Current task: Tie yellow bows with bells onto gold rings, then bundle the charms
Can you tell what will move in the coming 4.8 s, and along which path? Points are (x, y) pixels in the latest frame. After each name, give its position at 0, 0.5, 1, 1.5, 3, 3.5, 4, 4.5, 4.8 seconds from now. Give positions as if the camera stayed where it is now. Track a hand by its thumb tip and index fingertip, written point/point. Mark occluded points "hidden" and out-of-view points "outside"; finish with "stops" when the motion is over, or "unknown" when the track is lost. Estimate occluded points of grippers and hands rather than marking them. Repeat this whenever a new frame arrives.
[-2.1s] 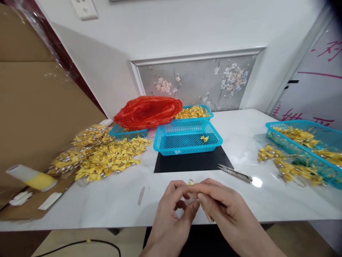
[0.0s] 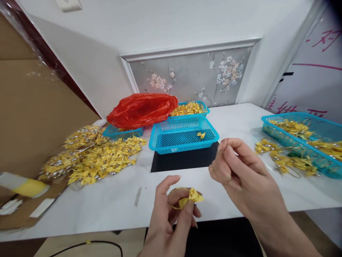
yellow bow with bell on gold ring: (191, 197) (194, 198) (201, 211) (202, 222) (189, 200) (189, 195) (192, 200) stops
needle with yellow thread: (211, 168) (208, 178) (205, 188) (201, 201) hidden hidden hidden hidden hidden
left hand: (189, 199)/(176, 180) (185, 201)/(196, 202) (196, 203)/(205, 212) (206, 212)/(207, 197) (196, 208)/(204, 217) (187, 202)/(190, 216) (189, 201)/(192, 213) (187, 197)/(190, 211) (192, 203)/(196, 215)
right hand: (224, 147)/(219, 152) (228, 154)/(222, 158) (211, 188)/(203, 198) (218, 178)/(213, 185) unknown

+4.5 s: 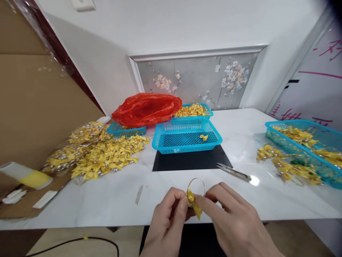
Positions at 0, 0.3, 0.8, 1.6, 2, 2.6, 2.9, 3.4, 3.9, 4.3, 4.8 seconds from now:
yellow bow with bell on gold ring: (193, 201) (194, 200) (192, 195) (190, 201) (195, 198) (195, 198) (194, 204) (199, 212) (208, 229) (204, 218) (202, 212)
needle with yellow thread: hidden hidden hidden (201, 196) (208, 182) hidden hidden hidden hidden (207, 200) (218, 192)
left hand: (190, 196)/(193, 210) (194, 203)/(197, 215) (193, 202)/(200, 209) (187, 197)/(188, 212) (187, 197)/(189, 211) (184, 191)/(186, 204) (181, 199)/(182, 212) (195, 198)/(196, 194) (210, 224)/(207, 230) (206, 213)/(205, 224) (202, 205)/(201, 217)
right hand: (210, 201)/(195, 204) (208, 204)/(193, 204) (204, 205)/(191, 202) (207, 192)/(205, 201) (215, 179)/(214, 187) (216, 186)/(214, 198) (207, 181)/(208, 195) (205, 200)/(203, 215) (204, 204)/(206, 221) (210, 188)/(210, 203) (232, 172)/(230, 183)

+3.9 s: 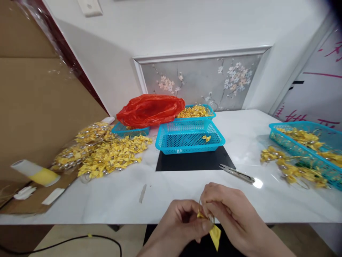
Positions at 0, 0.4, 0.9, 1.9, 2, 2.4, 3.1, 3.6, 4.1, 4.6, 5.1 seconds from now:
yellow bow with bell on gold ring: (212, 227) (208, 217) (205, 211) (195, 200) (194, 200) (191, 200) (190, 202) (191, 202) (189, 167) (182, 172) (191, 179)
metal thread snips: (238, 173) (238, 173) (238, 173) (237, 177) (232, 192) (213, 207) (211, 207) (212, 204) (205, 168) (230, 172) (239, 177)
needle with yellow thread: hidden (211, 199) (222, 191) hidden hidden hidden hidden hidden (198, 189) (198, 189) hidden
left hand: (214, 222)/(210, 229) (209, 212)/(208, 223) (205, 205)/(205, 217) (201, 203)/(201, 194) (201, 204)/(202, 195) (193, 206)/(197, 197) (196, 206)/(196, 200) (199, 205)/(196, 198) (198, 169)/(192, 165) (188, 171)/(171, 147) (196, 181)/(187, 155)
right hand: (208, 203)/(210, 220) (213, 188)/(214, 202) (236, 172)/(234, 183) (237, 180)/(232, 183) (236, 196)/(227, 195) (218, 212)/(202, 200) (215, 211)/(200, 199) (214, 206)/(200, 198) (205, 167)/(198, 174) (230, 172)/(228, 169) (201, 179)/(201, 183)

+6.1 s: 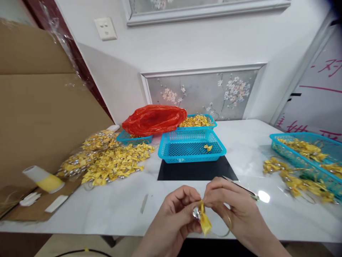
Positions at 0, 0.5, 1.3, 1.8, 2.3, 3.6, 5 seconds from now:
yellow bow with bell on gold ring: (204, 216) (199, 201) (203, 208) (202, 208) (202, 205) (199, 206) (137, 206)
left hand: (204, 203)/(200, 204) (198, 199)/(194, 201) (199, 202)/(195, 203) (194, 208)/(207, 210) (197, 207)/(205, 213) (193, 196)/(189, 197) (138, 207)/(139, 201)
right hand: (207, 198)/(203, 206) (208, 204)/(206, 208) (207, 194)/(204, 208) (210, 204)/(205, 213) (209, 200)/(203, 209) (210, 192)/(206, 199) unknown

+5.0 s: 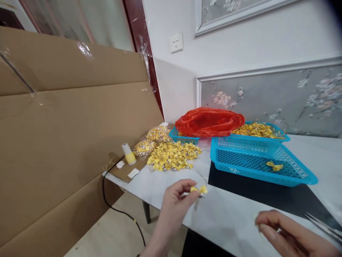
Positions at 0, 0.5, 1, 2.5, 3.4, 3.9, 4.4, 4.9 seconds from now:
yellow bow with bell on gold ring: (199, 190) (197, 150) hidden hidden hidden hidden hidden hidden
needle with yellow thread: hidden hidden (322, 222) (261, 202) (256, 202) (263, 213) (257, 221) (269, 223)
left hand: (201, 190)/(199, 186) (202, 159)/(201, 154) unknown

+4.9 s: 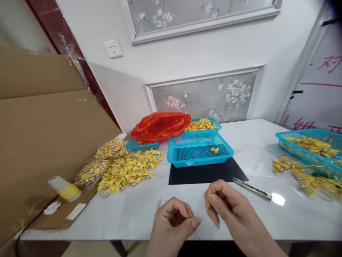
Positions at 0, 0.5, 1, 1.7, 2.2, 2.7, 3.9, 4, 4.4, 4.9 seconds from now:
yellow bow with bell on gold ring: (215, 150) (215, 150) (215, 150) (214, 137) (228, 179) (217, 199) (219, 215) (218, 212) (213, 208) (213, 211)
needle with yellow thread: (203, 214) (209, 197) hidden hidden hidden hidden hidden hidden hidden hidden
left hand: (202, 218)/(186, 221) (197, 218)/(184, 221) (215, 144)/(213, 142) (219, 135)/(217, 134) (241, 177)/(234, 188) (190, 179)/(203, 189) (215, 204)/(218, 227) (214, 204)/(216, 222) (210, 205)/(213, 219) (209, 203)/(206, 212)
right hand: (209, 191)/(212, 209) (226, 183)/(226, 195) (243, 178)/(243, 191) (253, 176)/(251, 189) (265, 176)/(251, 173) (221, 186)/(226, 201) (219, 198)/(225, 217) (222, 197)/(225, 212) (220, 213)/(221, 219) (225, 202)/(222, 211)

